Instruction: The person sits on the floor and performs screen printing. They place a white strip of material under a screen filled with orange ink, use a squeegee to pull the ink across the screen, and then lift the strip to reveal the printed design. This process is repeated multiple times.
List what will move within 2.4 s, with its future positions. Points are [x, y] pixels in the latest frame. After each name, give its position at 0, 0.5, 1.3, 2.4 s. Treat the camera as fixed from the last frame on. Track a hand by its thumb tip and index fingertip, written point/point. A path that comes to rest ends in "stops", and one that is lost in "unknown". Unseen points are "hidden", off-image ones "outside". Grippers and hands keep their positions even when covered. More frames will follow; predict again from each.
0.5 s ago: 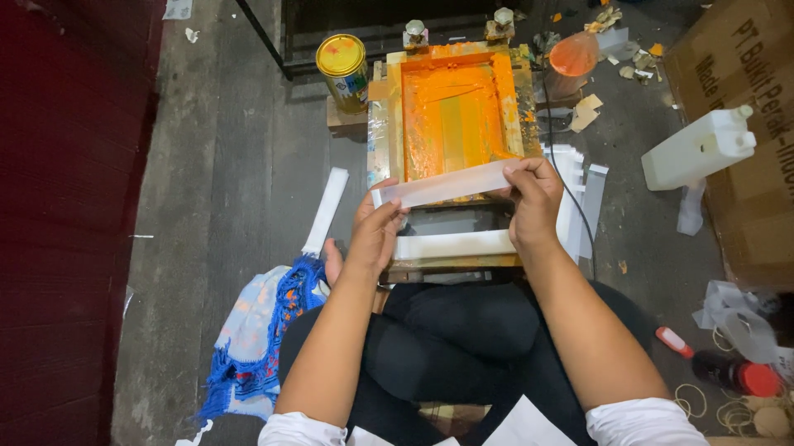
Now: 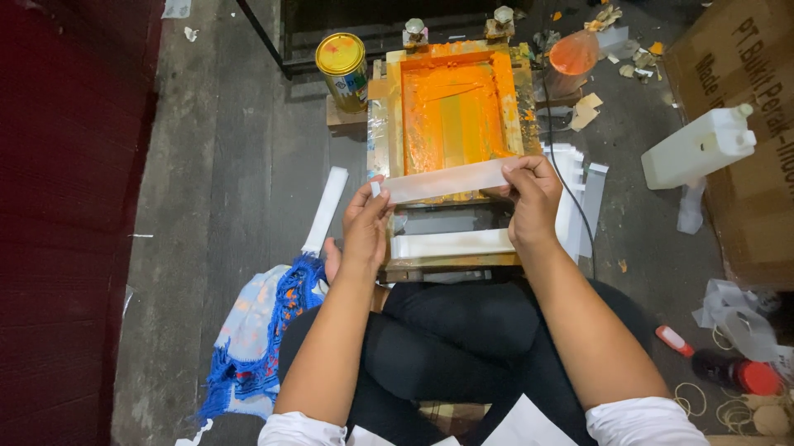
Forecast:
right hand: [505, 164]/[513, 166] [505, 169]/[510, 164] [501, 169]/[508, 167] [490, 175]/[493, 158]

